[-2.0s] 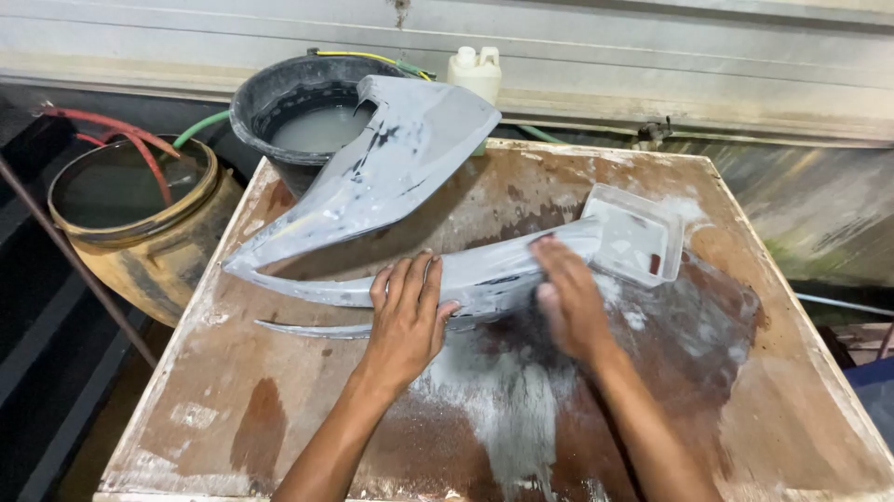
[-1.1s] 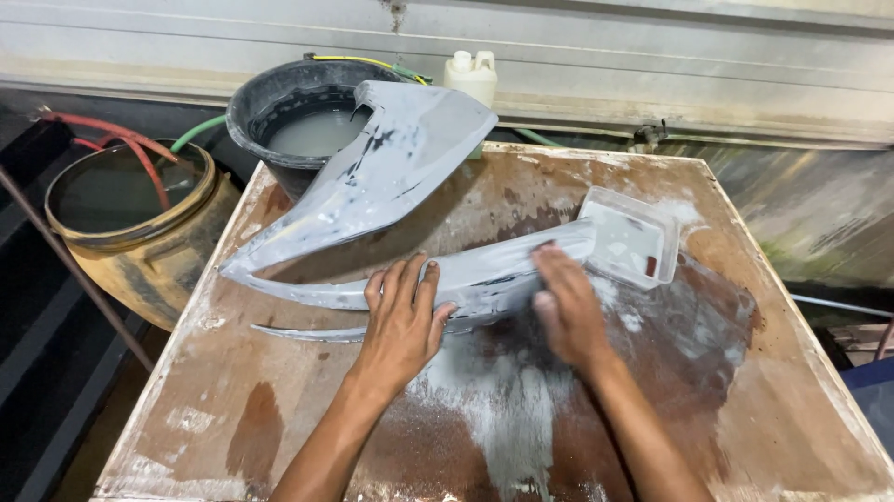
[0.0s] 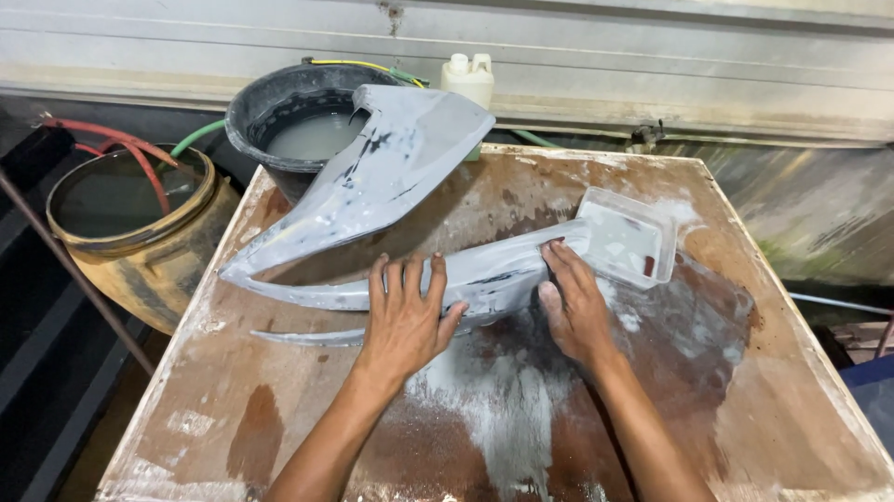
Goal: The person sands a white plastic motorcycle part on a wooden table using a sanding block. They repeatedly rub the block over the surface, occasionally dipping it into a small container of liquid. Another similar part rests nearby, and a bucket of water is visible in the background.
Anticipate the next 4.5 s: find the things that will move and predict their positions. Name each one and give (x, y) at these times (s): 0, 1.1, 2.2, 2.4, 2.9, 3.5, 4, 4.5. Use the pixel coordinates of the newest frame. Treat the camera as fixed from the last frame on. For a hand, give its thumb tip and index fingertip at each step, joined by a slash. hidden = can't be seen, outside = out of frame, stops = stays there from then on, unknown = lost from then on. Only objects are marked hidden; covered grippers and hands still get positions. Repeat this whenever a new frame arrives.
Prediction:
small reddish-brown sanding block: (553, 244) (492, 249) (502, 249) (507, 250) (497, 253) (519, 247) (570, 228) (577, 222)
right hand: (542, 285)/(541, 250) (488, 307)/(482, 261) (491, 301)/(489, 253) (504, 301)/(494, 258) (477, 320)/(478, 264) (503, 300)/(504, 255) (559, 260)/(559, 235) (574, 248)/(566, 223)

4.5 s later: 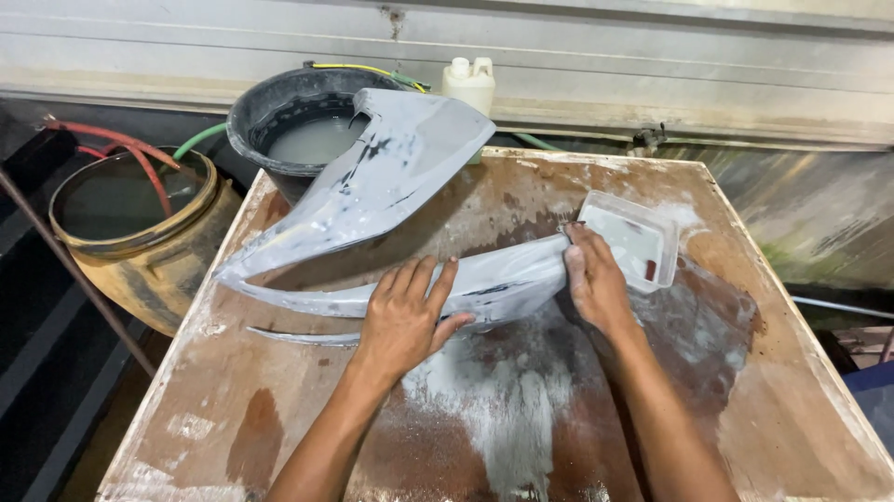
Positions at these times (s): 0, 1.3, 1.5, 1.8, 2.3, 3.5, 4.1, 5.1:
small reddish-brown sanding block: (576, 227) (586, 221) (539, 242) (587, 218) (564, 230) (556, 253) (563, 255) (508, 262)
right hand: (573, 253)/(565, 228) (573, 240)/(574, 221) (525, 289)/(526, 245) (595, 228)/(583, 218) (562, 258)/(555, 231) (525, 303)/(538, 255) (530, 303)/(545, 257) (495, 319)/(492, 274)

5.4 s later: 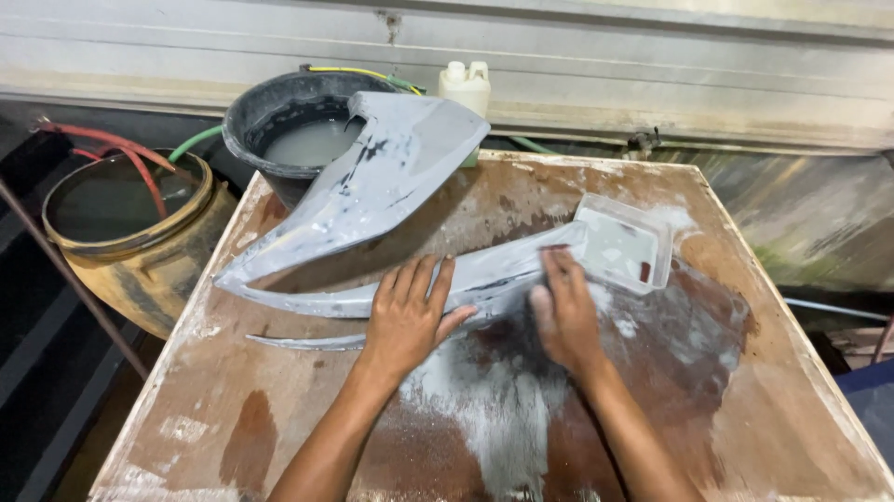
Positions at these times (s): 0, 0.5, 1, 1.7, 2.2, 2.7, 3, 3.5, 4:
small reddish-brown sanding block: (555, 250) (551, 240) (551, 237) (486, 256) (512, 246) (527, 237) (497, 248) (491, 253) (493, 262)
right hand: (534, 292)/(539, 251) (532, 277)/(540, 245) (536, 276)/(538, 240) (470, 310)/(467, 261) (498, 288)/(500, 249) (511, 276)/(517, 242) (487, 293)/(485, 250) (473, 316)/(472, 263) (475, 325)/(474, 271)

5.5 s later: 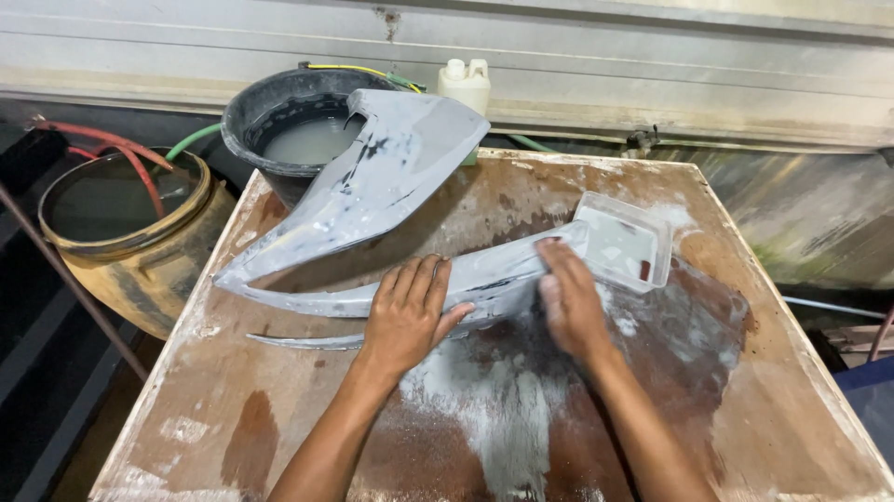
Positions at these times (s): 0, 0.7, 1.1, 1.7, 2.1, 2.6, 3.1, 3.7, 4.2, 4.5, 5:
grey primed motorcycle fairing: (462, 278) (462, 276) (465, 276) (467, 275) (464, 272) (444, 282) (441, 287) (441, 288) (443, 283) (465, 277) (467, 278)
small reddish-brown sanding block: (549, 243) (540, 239) (551, 241) (549, 250) (489, 259) (466, 261) (459, 253) (453, 250) (464, 248) (525, 234) (491, 250)
left hand: (468, 302)/(445, 263) (465, 308)/(444, 263) (460, 308)/(446, 261) (455, 323)/(431, 263) (449, 323)/(435, 263) (450, 324)/(429, 265) (445, 314)/(425, 265) (442, 306)/(428, 266) stops
right hand: (546, 279)/(536, 247) (532, 275)/(529, 240) (549, 274)/(540, 241) (541, 292)/(536, 254) (486, 316)/(474, 273) (459, 323)/(448, 279) (445, 317)/(442, 265) (452, 308)/(440, 266) (450, 310)/(444, 262) (526, 266)/(518, 239) (490, 294)/(479, 260)

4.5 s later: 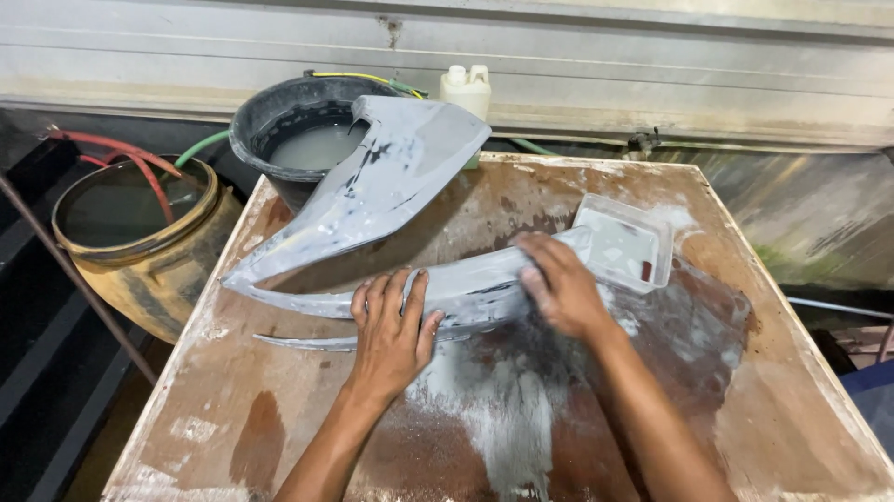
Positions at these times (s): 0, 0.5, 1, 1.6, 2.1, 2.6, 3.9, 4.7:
grey primed motorcycle fairing: (464, 283) (465, 284) (440, 295) (439, 288) (460, 282) stops
small reddish-brown sanding block: (522, 240) (489, 256) (457, 267) (458, 271) (485, 262) (603, 228) (602, 261) (618, 232)
right hand: (524, 272)/(516, 244) (488, 299)/(477, 266) (442, 344)/(435, 283) (450, 347)/(439, 288) (478, 322)/(469, 274) (607, 246)/(599, 230) (595, 263)/(605, 267) (607, 241)/(611, 234)

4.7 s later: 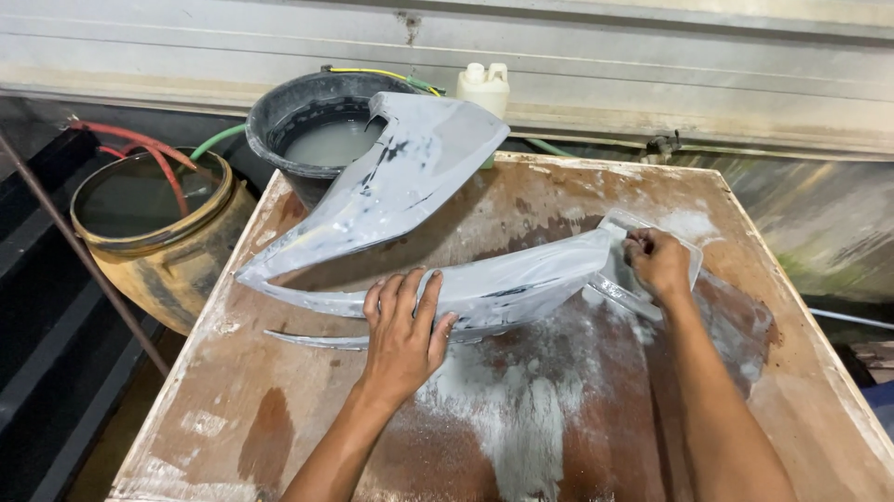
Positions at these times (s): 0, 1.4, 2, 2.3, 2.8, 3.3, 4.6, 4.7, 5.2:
grey primed motorcycle fairing: (478, 283) (478, 285) (479, 282) (452, 293) (479, 284) (481, 285) (481, 290) (450, 295) (481, 286)
small reddish-brown sanding block: (636, 240) (550, 252) (589, 242) (473, 270) (582, 231) (528, 247) (535, 264) (470, 279) (547, 255)
right hand: (623, 249)/(628, 241) (523, 297)/(538, 256) (571, 286)/(579, 245) (448, 359)/(453, 286) (569, 263)/(572, 234) (518, 289)/(512, 251) (514, 315)/(520, 268) (456, 350)/(449, 293) (535, 296)/(532, 260)

